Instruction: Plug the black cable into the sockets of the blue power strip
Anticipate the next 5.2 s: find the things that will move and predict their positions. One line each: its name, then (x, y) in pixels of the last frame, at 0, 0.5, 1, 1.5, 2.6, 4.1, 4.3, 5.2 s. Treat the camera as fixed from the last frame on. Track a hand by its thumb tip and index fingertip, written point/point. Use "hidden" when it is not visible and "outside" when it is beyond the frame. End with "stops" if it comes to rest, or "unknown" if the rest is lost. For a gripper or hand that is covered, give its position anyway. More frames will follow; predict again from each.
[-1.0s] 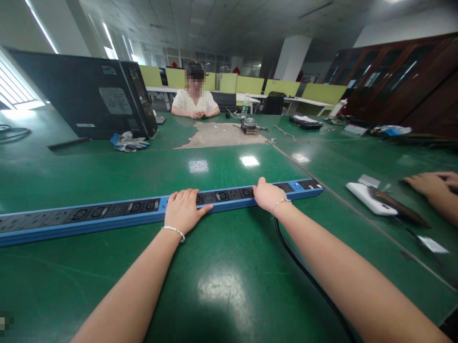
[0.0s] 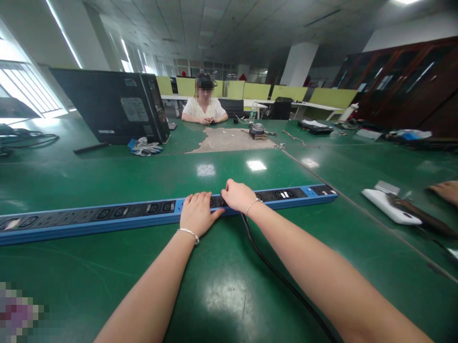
black power cable with plug: (263, 260) (253, 260) (247, 262) (241, 259) (173, 248) (178, 283) (178, 282) (146, 292)
left hand: (222, 209)/(212, 194) (222, 209)/(213, 193) (221, 209)/(215, 193) (224, 205)/(225, 190) (179, 176)/(176, 171) (186, 207)/(185, 197) (187, 209)/(185, 197) unknown
right hand: (224, 190)/(227, 190) (220, 192)/(220, 192) (219, 193)/(218, 193) (237, 189)/(236, 193) (242, 197)/(237, 193) stops

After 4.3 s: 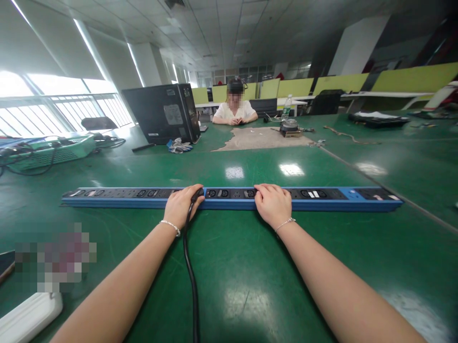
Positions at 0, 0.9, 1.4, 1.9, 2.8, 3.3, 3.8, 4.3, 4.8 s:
black power cable with plug: (188, 262) (163, 264) (150, 265) (141, 258) (172, 263) (174, 263) (195, 255) (219, 260) (221, 264)

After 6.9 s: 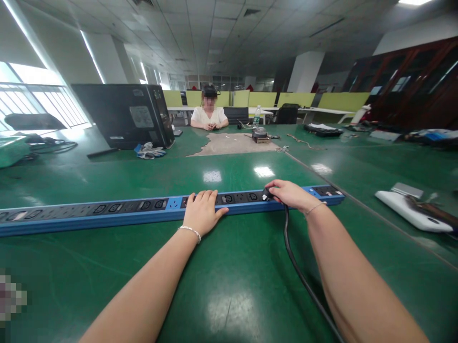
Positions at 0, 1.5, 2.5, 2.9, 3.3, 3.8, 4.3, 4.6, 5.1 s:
black power cable with plug: (293, 260) (294, 274) (353, 269) (349, 272) (347, 272) (355, 262) (368, 269) (364, 270) (364, 271)
right hand: (271, 190)/(265, 191) (264, 191)/(262, 192) (301, 186)/(305, 188) (300, 189)/(303, 189) (300, 188)/(304, 189) (315, 169)/(318, 172) (312, 183)/(315, 184) stops

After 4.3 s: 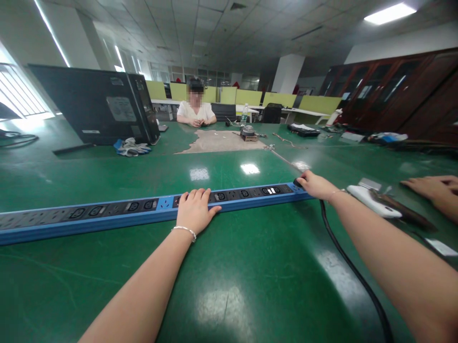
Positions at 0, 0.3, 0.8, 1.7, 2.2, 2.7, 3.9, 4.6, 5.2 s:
black power cable with plug: (342, 252) (339, 254) (339, 255) (333, 257) (332, 256) (329, 261) (299, 259) (296, 258) (282, 241)
right hand: (297, 180)/(300, 181) (296, 183)/(298, 183) (296, 182)/(299, 183) (288, 180)/(291, 185) (286, 181)/(289, 185) (285, 183)/(288, 186) (257, 183)/(259, 185) (255, 186)/(255, 187) (255, 186)/(258, 189)

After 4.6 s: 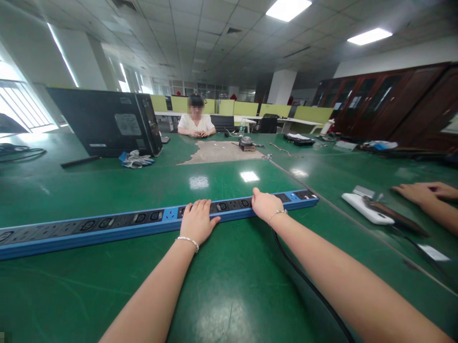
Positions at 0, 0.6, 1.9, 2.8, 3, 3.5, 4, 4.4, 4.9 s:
black power cable with plug: (295, 265) (281, 249) (233, 261) (220, 261) (220, 261) (221, 263) (220, 264) (198, 256) (173, 287)
left hand: (218, 216)/(212, 201) (182, 218)/(175, 205) (183, 219)/(175, 204) (187, 218)/(184, 199) (208, 217)/(211, 200) (212, 209)/(217, 202) (212, 207)/(217, 203) (189, 187)/(187, 177) (171, 210)/(173, 202)
right hand: (254, 196)/(255, 197) (255, 196)/(257, 198) (214, 199)/(214, 201) (220, 199)/(219, 202) (227, 206)/(224, 200) stops

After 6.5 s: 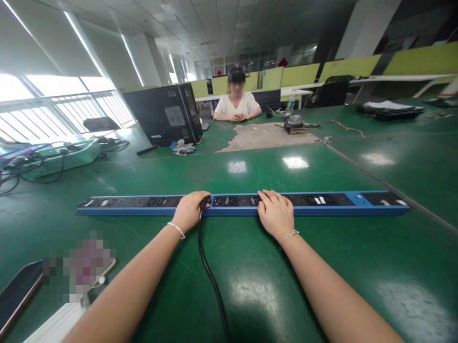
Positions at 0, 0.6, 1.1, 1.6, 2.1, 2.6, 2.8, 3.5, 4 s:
black power cable with plug: (205, 264) (204, 258) (176, 267) (177, 266) (175, 269) (171, 264) (171, 264) (190, 264) (201, 262)
left hand: (210, 203)/(211, 197) (195, 193)/(194, 185) (169, 198)/(169, 190) (170, 200)/(170, 192) (172, 204)/(174, 196) (174, 204)/(174, 196) (174, 204)/(174, 196) (200, 199)/(201, 190) (210, 204)/(211, 195)

